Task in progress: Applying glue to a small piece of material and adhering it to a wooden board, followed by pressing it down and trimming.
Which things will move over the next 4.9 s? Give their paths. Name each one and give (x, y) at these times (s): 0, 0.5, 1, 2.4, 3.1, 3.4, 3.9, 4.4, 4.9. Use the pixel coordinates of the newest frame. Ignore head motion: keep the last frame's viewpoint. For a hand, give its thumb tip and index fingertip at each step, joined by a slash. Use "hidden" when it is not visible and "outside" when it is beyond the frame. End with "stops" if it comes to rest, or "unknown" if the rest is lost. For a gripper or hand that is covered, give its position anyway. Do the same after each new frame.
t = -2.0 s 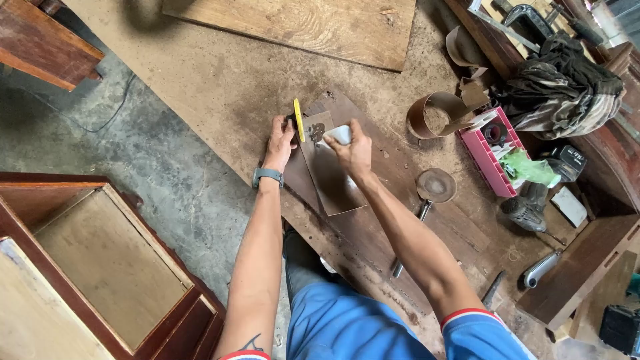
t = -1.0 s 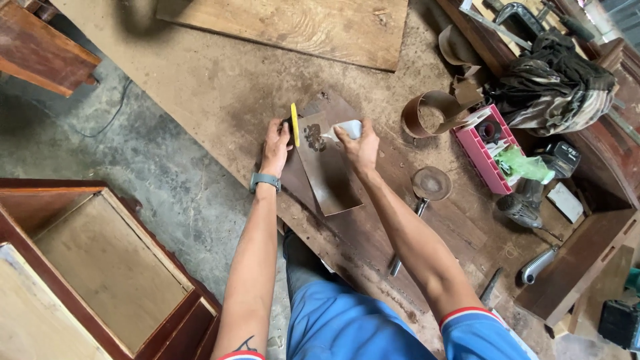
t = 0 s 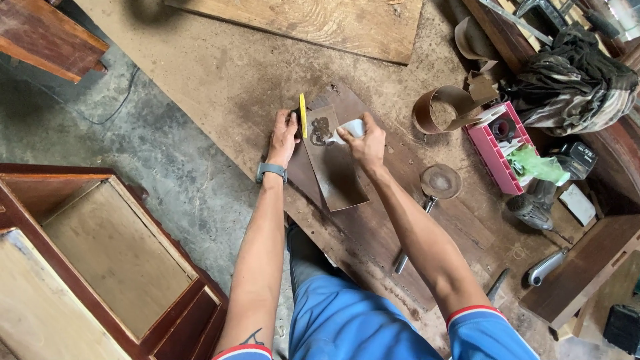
black and yellow round sanding pad: (302, 116) (299, 116) (316, 123) (310, 115) (300, 113) (294, 110) (293, 110) (295, 111) (302, 113)
small white glue bottle: (349, 131) (333, 116) (364, 150) (356, 125) (343, 139) (331, 120) (349, 115) (337, 134) (361, 143)
left hand: (293, 113)/(293, 112) (289, 112)/(292, 113) (314, 118)/(305, 117) (308, 108)/(299, 113) (294, 107)/(295, 113) (284, 103)/(288, 108) (285, 105)/(290, 110) (287, 105)/(291, 110) (294, 108)/(294, 112)
right hand: (338, 130)/(354, 126) (317, 116)/(334, 111) (373, 137)/(370, 145) (345, 122)/(363, 120) (333, 138)/(349, 135) (321, 115)/(337, 116) (340, 108)/(357, 110) (324, 132)/(341, 133) (353, 140)/(366, 140)

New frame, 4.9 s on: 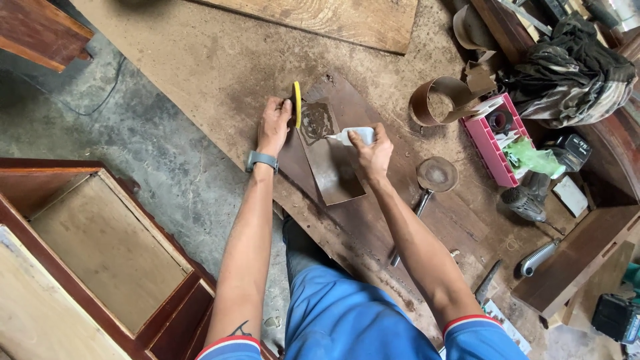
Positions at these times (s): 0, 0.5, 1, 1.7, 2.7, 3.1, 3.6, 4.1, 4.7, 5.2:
black and yellow round sanding pad: (296, 105) (316, 121) stops
small white glue bottle: (357, 136) (368, 150) (374, 164) (373, 164) (373, 165) (368, 153) (356, 147) (352, 158) (364, 147) (369, 106)
left hand: (288, 100)/(288, 104) (318, 120)/(306, 109) (326, 129)/(312, 114) (328, 128)/(313, 116) (327, 129)/(314, 118) (325, 135)/(325, 111) (324, 134)/(328, 113) (322, 132)/(323, 112) (323, 136)/(324, 112) (325, 129)/(315, 100)
right hand: (349, 133)/(362, 132) (383, 140)/(376, 145) (392, 159)/(375, 161) (391, 159)/(376, 159) (390, 159)/(377, 159) (372, 148)/(378, 154) (346, 148)/(362, 144) (343, 154)/(357, 154) (359, 143)/(367, 147) (359, 108)/(369, 106)

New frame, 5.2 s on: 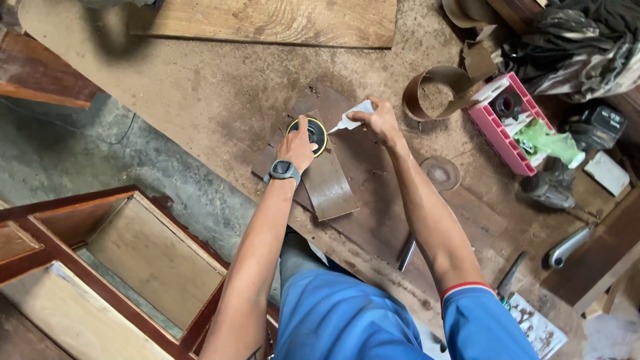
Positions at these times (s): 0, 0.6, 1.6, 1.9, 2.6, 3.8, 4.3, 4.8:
small white glue bottle: (357, 114) (349, 93) (359, 128) (362, 160) hidden (279, 163) (272, 144) (270, 144)
left hand: (315, 144)/(301, 115) (316, 143)/(300, 123) (314, 143)/(297, 117) (316, 144)/(310, 120) (321, 136)/(320, 133) (338, 131)/(337, 135) (335, 137)/(334, 140) (334, 137)/(334, 140)
right hand: (346, 117)/(357, 113) (343, 94)/(350, 91) (347, 129)/(361, 127) (354, 162)/(367, 156) (272, 183)/(287, 178) (283, 160)/(283, 167) (279, 141)/(273, 143) (279, 145)/(268, 139)

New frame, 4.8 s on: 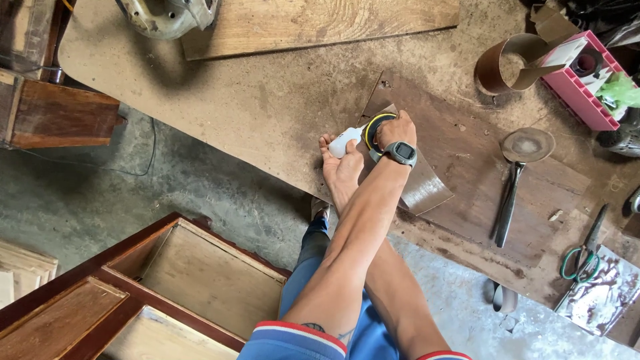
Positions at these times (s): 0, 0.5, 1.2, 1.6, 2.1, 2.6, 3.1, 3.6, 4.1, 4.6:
small white glue bottle: (345, 142) (345, 154) (355, 162) (361, 167) (361, 171) (373, 177) (361, 170) (362, 166) (406, 169) (430, 159)
left hand: (400, 123)/(400, 125) (403, 120)/(403, 123) (396, 132)/(395, 115) (392, 134)/(385, 110) (393, 132)/(387, 106) (393, 132)/(386, 105) (393, 131)/(387, 105) (396, 129)/(387, 101) stops
right hand: (356, 141)/(342, 138) (354, 150)/(341, 150) (363, 170)/(359, 177) (362, 166)/(357, 176) (365, 168)/(360, 177) (381, 175)/(369, 176) (363, 168)/(354, 173) (360, 166)/(356, 173) (405, 165)/(407, 165) (426, 157)/(429, 152)

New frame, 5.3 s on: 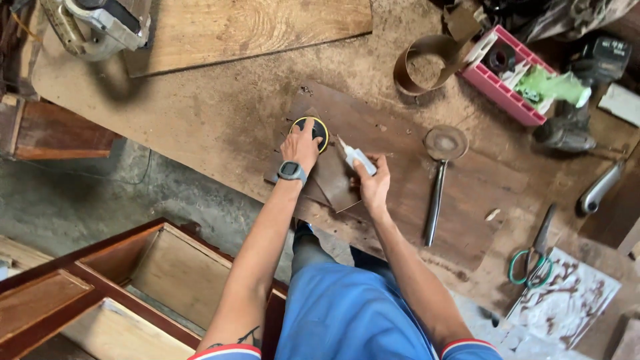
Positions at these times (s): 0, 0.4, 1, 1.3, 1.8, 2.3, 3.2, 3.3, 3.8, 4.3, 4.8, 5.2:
black and yellow round sanding pad: (310, 135) (309, 148) (309, 149) (309, 150) (309, 150) (310, 150) (309, 149) (311, 148) (311, 149) (312, 150) (306, 151) (304, 150)
small white glue bottle: (359, 161) (365, 151) (355, 141) (354, 144) (356, 147) (334, 115) (517, 191) (554, 194) (593, 176) (588, 173) stops
brown rectangular sandpaper strip: (332, 172) (269, 180) stops
left hand: (319, 139)/(309, 121) (312, 159)/(320, 153) (319, 156)/(314, 142) (317, 156)/(314, 143) (317, 155)/(314, 144) (319, 154)/(314, 147) (313, 157)/(313, 140) (313, 155)/(314, 138) (308, 155)/(312, 139) (314, 159)/(307, 134) (293, 155)/(285, 134) (297, 156)/(273, 134)
right hand: (357, 161)/(365, 156) (364, 151)/(369, 146) (349, 143)/(353, 134) (347, 146)/(353, 137) (349, 149)/(358, 143) (326, 118)/(334, 108) (499, 197)/(522, 188) (535, 196)/(570, 197) (571, 171)/(605, 177) (344, 155)/(358, 140) (312, 118)/(319, 105) (311, 119)/(313, 105)

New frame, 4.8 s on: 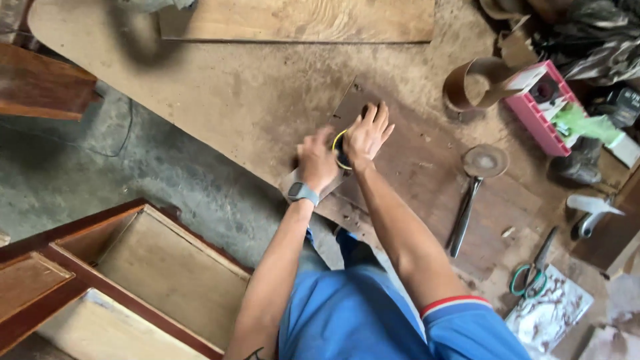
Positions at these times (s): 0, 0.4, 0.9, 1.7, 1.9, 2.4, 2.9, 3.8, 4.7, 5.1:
black and yellow round sanding pad: (347, 150) (347, 150) (346, 149) (377, 158) (386, 168) (364, 168) (382, 164) stops
brown rectangular sandpaper strip: (297, 181) (297, 181) (297, 181) (366, 204) (379, 215) (366, 214) (380, 206) stops
left hand: (336, 153)/(332, 130) (340, 155)/(314, 127) (336, 151)/(313, 131) (363, 166)/(359, 170) (375, 172)/(371, 171) (359, 156)/(345, 145) (389, 131)/(376, 112) (387, 133)/(384, 109) stops
right hand: (359, 118)/(368, 105) (358, 118)/(363, 104) (357, 116)/(364, 103) (384, 159)/(380, 161) (397, 164)/(396, 167) (371, 170)/(373, 172) (385, 168)/(394, 164) (511, 214)/(519, 209) (501, 211)/(513, 208) (499, 210)/(510, 208)

